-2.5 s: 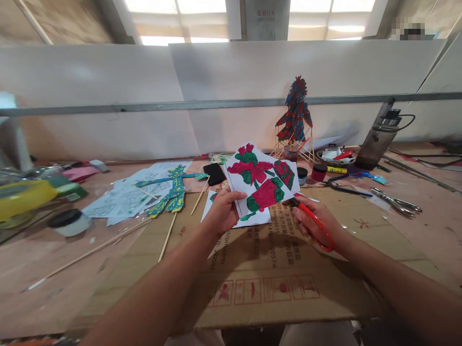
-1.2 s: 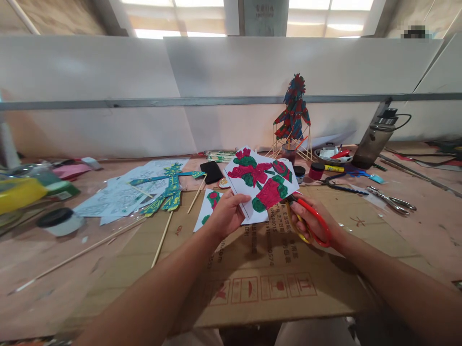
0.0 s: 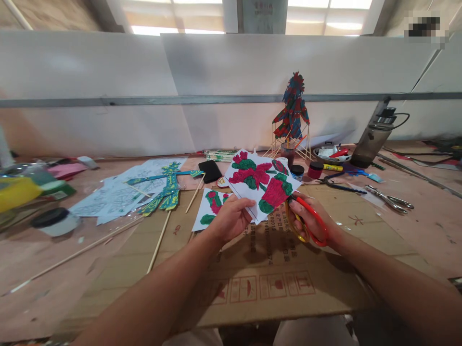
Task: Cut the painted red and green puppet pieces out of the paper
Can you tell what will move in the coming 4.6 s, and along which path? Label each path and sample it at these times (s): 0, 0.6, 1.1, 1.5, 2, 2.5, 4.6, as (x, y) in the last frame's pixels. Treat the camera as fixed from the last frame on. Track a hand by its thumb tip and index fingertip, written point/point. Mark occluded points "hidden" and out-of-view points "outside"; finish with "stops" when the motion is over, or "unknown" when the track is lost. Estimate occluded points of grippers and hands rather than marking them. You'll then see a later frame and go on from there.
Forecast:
red and yellow handled scissors: (303, 212) (304, 212) (303, 212) (302, 214) (303, 213) (303, 212) (347, 210)
paper sheet with painted red and green puppet torso: (260, 182) (260, 182) (260, 184) (261, 184) (262, 184) (262, 187) (231, 175)
left hand: (258, 203)/(253, 188) (257, 202)/(255, 186) (261, 205)/(259, 189) (261, 206)/(257, 192) (262, 206)/(258, 190) (260, 207)/(258, 197) (234, 193)/(223, 187)
right hand: (285, 203)/(288, 210) (287, 201)/(291, 211) (284, 201)/(290, 211) (285, 202)/(291, 215) (285, 203)/(292, 213) (283, 206)/(292, 212) (325, 196)/(317, 187)

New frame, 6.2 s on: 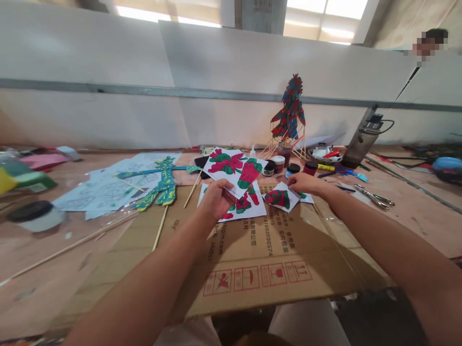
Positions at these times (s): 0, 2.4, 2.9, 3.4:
paper sheet with painted red and green puppet torso: hidden (235, 170) (237, 171) (254, 178)
short red and green painted paper piece: (281, 198) (288, 180) (274, 196) (274, 196)
right hand: (292, 190)/(287, 191) (297, 185)/(296, 190) (287, 188)/(290, 191) (285, 182)/(284, 194)

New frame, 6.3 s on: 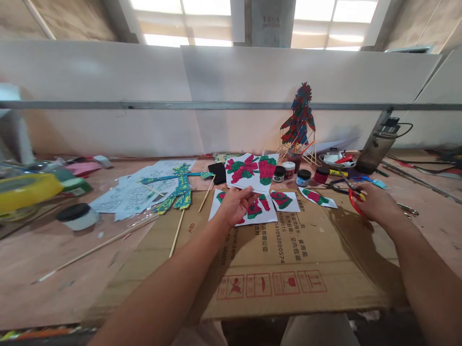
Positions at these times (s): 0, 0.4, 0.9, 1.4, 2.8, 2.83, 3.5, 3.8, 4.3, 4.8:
red and yellow handled scissors: (355, 195) (325, 201) (299, 207) (296, 208) (295, 214) (295, 214) stops
left hand: (254, 187)/(247, 186) (255, 184)/(243, 182) (252, 181)/(241, 178) (254, 183)/(245, 178) (255, 182)/(246, 177) (254, 182)/(246, 177) (256, 185)/(246, 182) (259, 186)/(248, 185) stops
right hand: (352, 195)/(352, 186) (309, 202)/(305, 185) (282, 210)/(277, 209) (283, 213)/(284, 216) (280, 217)/(287, 221) (280, 217)/(287, 221) (275, 217)/(284, 221) (274, 215)/(280, 217) (274, 213)/(283, 219) (276, 212)/(281, 213)

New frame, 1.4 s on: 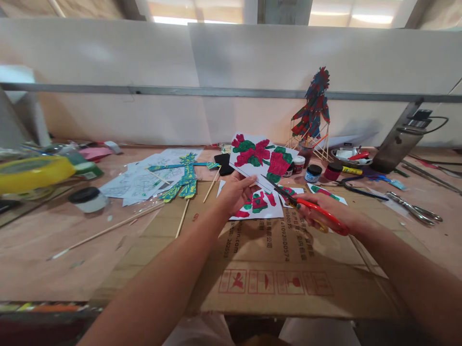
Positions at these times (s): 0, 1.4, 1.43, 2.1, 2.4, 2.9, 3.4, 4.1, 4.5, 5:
paper sheet with painted red and green puppet torso: (261, 161) (267, 165) (266, 165) (263, 166) (261, 165) (260, 165) (262, 166) (267, 166) (270, 166) (272, 167)
left hand: (262, 177)/(252, 170) (263, 176)/(254, 170) (262, 175)/(253, 170) (264, 178)/(253, 175) (268, 180)/(255, 178) (270, 180)/(258, 177) (266, 177)/(258, 178) (277, 186)/(262, 185) (281, 187)/(265, 188) (284, 188)/(269, 187)
right hand: (291, 211)/(292, 214) (288, 214)/(294, 219) (287, 215)/(295, 219) (283, 215)/(292, 219) (282, 212)/(287, 214) (282, 210)/(291, 216) (284, 209)/(288, 210) (291, 201)/(292, 206) (288, 201)/(290, 203) (288, 199)/(290, 200)

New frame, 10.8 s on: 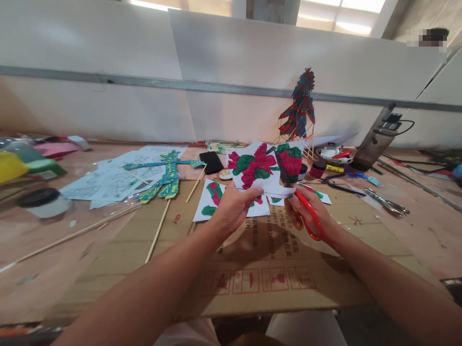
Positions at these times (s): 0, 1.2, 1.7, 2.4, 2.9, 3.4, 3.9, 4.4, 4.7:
paper sheet with painted red and green puppet torso: (265, 167) (268, 169) (270, 169) (276, 168) (279, 169) (281, 171) (284, 173) (278, 182) (274, 181)
left hand: (268, 190)/(256, 179) (272, 193)/(261, 188) (268, 188)/(259, 182) (258, 183)/(250, 182) (271, 188)/(262, 192) (275, 191)/(267, 196) (277, 194)/(271, 195) (270, 197)/(264, 197) (263, 194)/(255, 194)

